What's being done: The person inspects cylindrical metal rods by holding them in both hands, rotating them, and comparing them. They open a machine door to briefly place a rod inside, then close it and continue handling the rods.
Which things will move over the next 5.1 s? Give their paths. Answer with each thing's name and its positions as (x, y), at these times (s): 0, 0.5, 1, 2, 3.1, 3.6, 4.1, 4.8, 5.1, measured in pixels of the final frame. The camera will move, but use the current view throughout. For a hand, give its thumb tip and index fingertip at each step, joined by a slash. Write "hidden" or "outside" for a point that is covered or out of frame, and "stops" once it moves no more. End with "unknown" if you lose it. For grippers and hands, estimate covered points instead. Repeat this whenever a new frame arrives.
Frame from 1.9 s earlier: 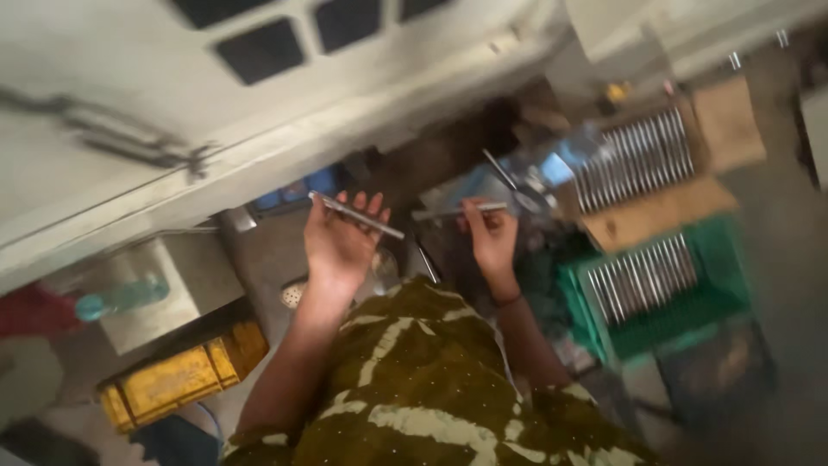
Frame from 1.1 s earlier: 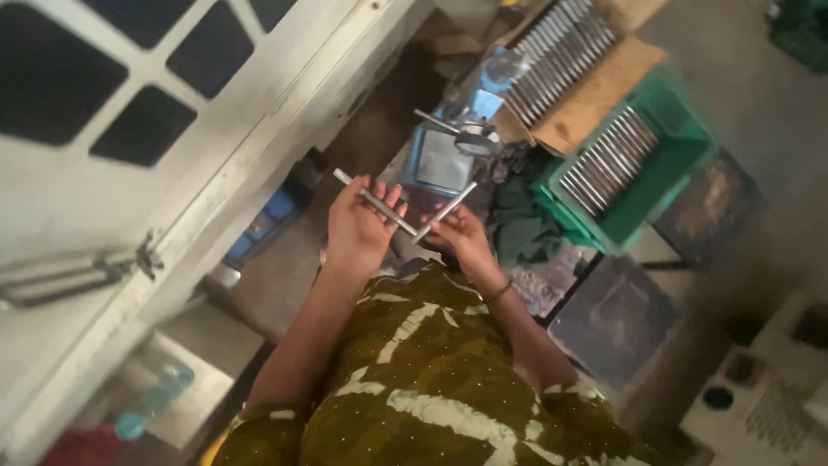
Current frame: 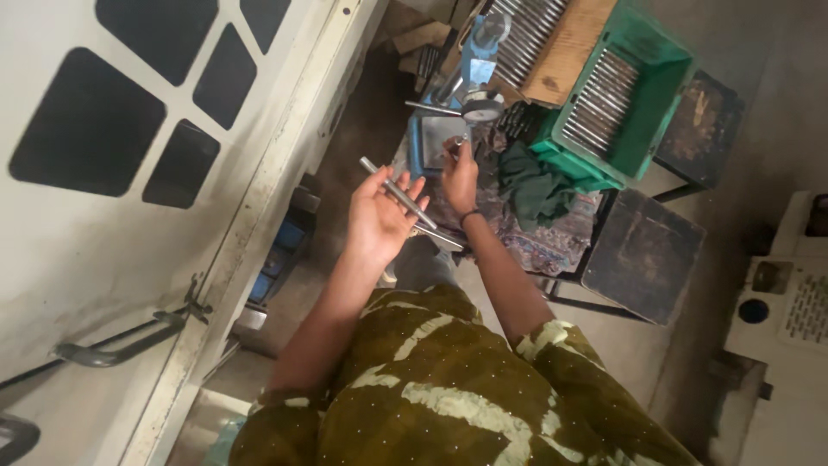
steel rod: (399, 193) (385, 196) (383, 192) (380, 190) (362, 167) (393, 187) (436, 194) (457, 150) (455, 153)
steel rod: (457, 148) (455, 140) (454, 131) (456, 128) (396, 183) (383, 198) (390, 202) (372, 193) (371, 192)
left hand: (382, 172)/(389, 175) (367, 174)/(374, 177) (365, 170)/(375, 173) (363, 167)/(371, 169) (351, 141)/(378, 156) (383, 164)/(405, 146) (395, 169)/(414, 166) (355, 164)/(363, 164) (354, 164)/(362, 164)
right hand: (448, 147)/(449, 136) (445, 141)/(446, 133) (444, 133)/(447, 123) (444, 124)/(447, 116) (383, 210)/(385, 186) (419, 206)/(395, 182) (444, 196)/(432, 182) (445, 145)/(449, 138) (445, 147)/(449, 141)

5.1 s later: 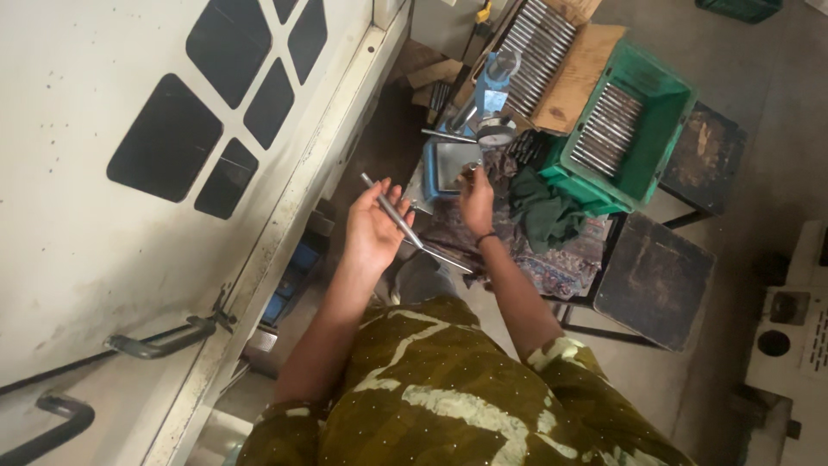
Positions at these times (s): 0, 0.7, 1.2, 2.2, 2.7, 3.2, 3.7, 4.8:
steel rod: (470, 176) (471, 163) (470, 161) (511, 205) (515, 176) (447, 170) (550, 191) (549, 191)
steel rod: (392, 211) (393, 212) (393, 212) (388, 227) (394, 229) (382, 230) (410, 213) (402, 216)
dark green cloth: (545, 208) (545, 208) (545, 208) (545, 208) (494, 172) (455, 171) (533, 196) (523, 190)
left hand: (377, 185)/(384, 186) (378, 187)/(385, 187) (377, 187)/(386, 186) (374, 192)/(382, 195) (386, 193)/(393, 201) (371, 196)/(378, 202) (394, 181)/(402, 186) (390, 185)/(396, 190)
right hand: (460, 171)/(465, 165) (459, 161)/(464, 151) (459, 156)/(464, 150) (499, 208)/(492, 204) (503, 171)/(512, 170) (438, 172)/(447, 168) (541, 193)/(554, 194) (528, 171)/(529, 189)

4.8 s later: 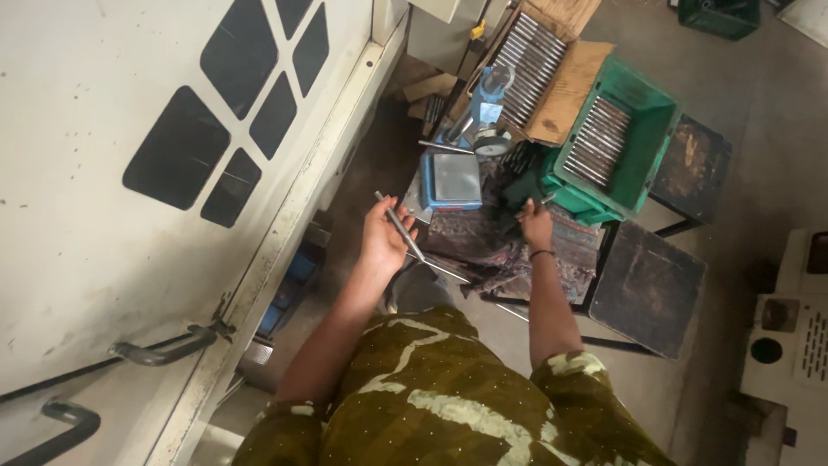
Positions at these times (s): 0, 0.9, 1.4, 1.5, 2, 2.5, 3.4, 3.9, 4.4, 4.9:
steel rod: (543, 202) (473, 182) (468, 181) (467, 181) (468, 171) (466, 170) (465, 189) (496, 216) (494, 192) (504, 184)
steel rod: (400, 227) (393, 230) (392, 231) (392, 231) (390, 228) (389, 227) (392, 234) (410, 242) (395, 226) (403, 204)
left hand: (387, 196)/(394, 201) (379, 201)/(386, 203) (379, 202)/(386, 205) (379, 202)/(386, 205) (377, 200)/(384, 202) (375, 199)/(383, 201) (379, 207)/(385, 208) (402, 214)/(406, 219) (383, 198)/(388, 202) (386, 181)/(393, 187)
right hand: (522, 182)/(523, 200) (454, 176)/(459, 174) (450, 179)/(453, 170) (450, 179)/(453, 170) (451, 169)/(455, 164) (451, 168)/(453, 162) (452, 186)/(456, 176) (486, 211)/(492, 215) (475, 185)/(501, 197) (484, 181)/(493, 194)

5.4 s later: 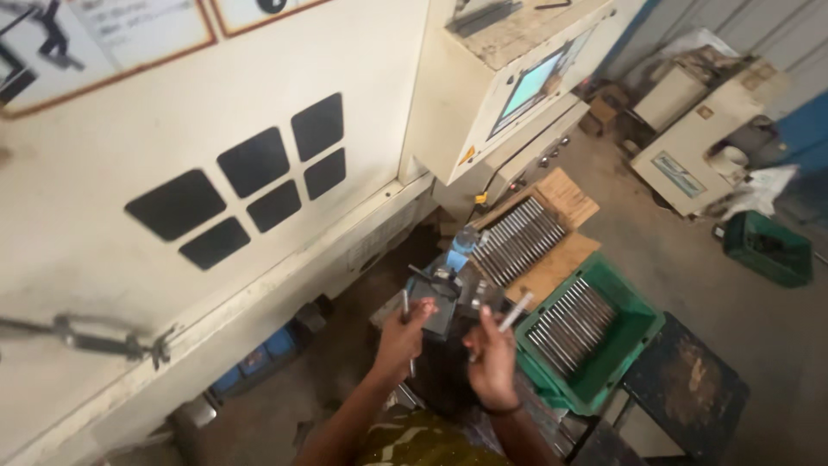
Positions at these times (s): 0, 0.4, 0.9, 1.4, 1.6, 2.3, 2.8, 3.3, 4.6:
steel rod: (507, 320) (440, 308) (374, 313) (381, 315) (382, 327) (338, 366) (329, 377) (330, 394) (352, 393)
steel rod: (408, 330) (366, 325) (309, 367) (302, 383) (314, 375) (321, 382) (313, 396) (305, 407) (301, 393)
dark metal snap gauge: (481, 300) (407, 307) (325, 332) (309, 361) (318, 357) (333, 357) (329, 372) (331, 385) (341, 388)
left hand: (427, 309)/(433, 310) (383, 308)/(384, 303) (294, 335)/(311, 348) (272, 359)/(295, 354) (283, 352)/(307, 346) (306, 349)/(326, 349) (300, 362)/(320, 361) (299, 368)/(320, 377) (315, 365)/(329, 369)
right hand: (487, 313)/(491, 330) (413, 313)/(415, 320) (371, 327)/(359, 333) (395, 313)/(381, 305) (411, 310)/(387, 311) (364, 359)/(349, 355) (355, 368)/(355, 375) (353, 385)/(363, 389) (361, 415)/(384, 394)

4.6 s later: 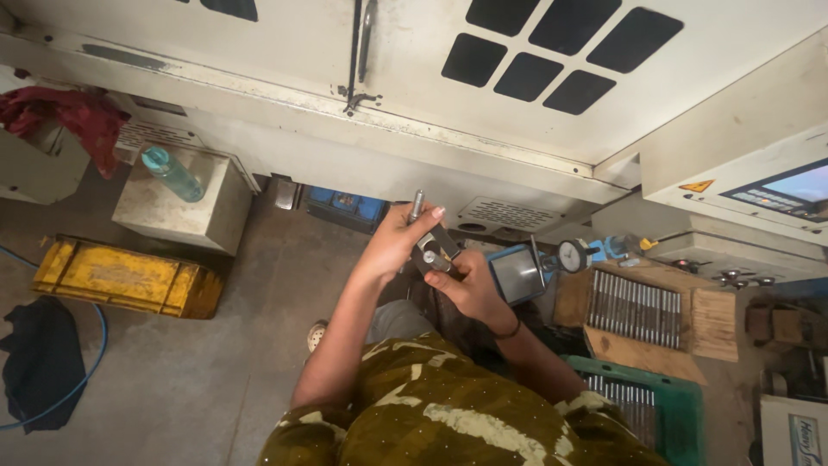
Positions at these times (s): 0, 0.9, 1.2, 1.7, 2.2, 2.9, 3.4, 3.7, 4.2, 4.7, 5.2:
steel rod: (435, 260) (431, 235) (452, 238) (488, 240) (493, 233) (469, 244) (464, 248) (453, 248) (455, 263) (476, 300) (505, 336)
steel rod: (411, 220) (384, 215) (408, 232) (454, 226) (473, 249) (425, 239) (423, 246) (419, 246) (425, 257) (450, 288) (496, 328)
dark metal snap gauge: (436, 246) (386, 202) (371, 202) (399, 212) (414, 220) (424, 240) (429, 246) (427, 241) (435, 251) (445, 265) (476, 287)
left hand: (440, 212)/(441, 227) (374, 175)/(392, 191) (359, 175)/(378, 186) (385, 189)/(404, 202) (398, 193)/(414, 200) (413, 204)/(427, 219) (427, 210)/(435, 230) (422, 209)/(429, 232) (437, 218)/(438, 240) (445, 233)/(446, 245) (468, 275)/(469, 272)
right hand: (428, 278)/(450, 287) (415, 251)/(413, 245) (427, 245)/(422, 246) (465, 228)/(450, 210) (485, 212)/(459, 211) (448, 260)/(447, 248) (449, 258)/(444, 264) (441, 258)/(445, 264) (435, 279)/(440, 277) (439, 301)/(453, 309) (495, 339)/(504, 331)

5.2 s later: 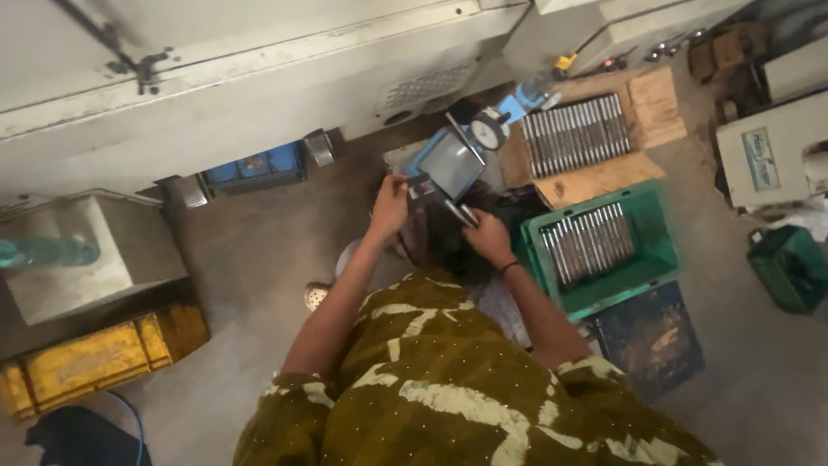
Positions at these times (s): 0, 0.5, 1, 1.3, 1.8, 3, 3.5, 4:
steel rod: (470, 216) (471, 219) (461, 215) (474, 223) (491, 204) (369, 187) (368, 192) (380, 183)
steel rod: (458, 214) (461, 217) (457, 213) (466, 218) (488, 201) (338, 203) (338, 207) (355, 195)
dark metal snap gauge: (419, 188) (439, 226) (430, 221) (426, 222) (449, 220) (321, 201) (337, 205) (346, 196)
left hand: (405, 180)/(405, 175) (430, 219)/(427, 210) (421, 216)/(419, 210) (431, 216)/(429, 205) (457, 209)/(461, 205) (285, 165)/(315, 167) (305, 170)/(332, 177) (323, 163)/(341, 172)
right hand: (462, 225)/(467, 211) (451, 220)/(460, 221) (438, 228)/(456, 229) (450, 225)/(458, 231) (471, 221)/(478, 226) (367, 212)/(357, 199) (364, 213)/(369, 208) (368, 213)/(382, 196)

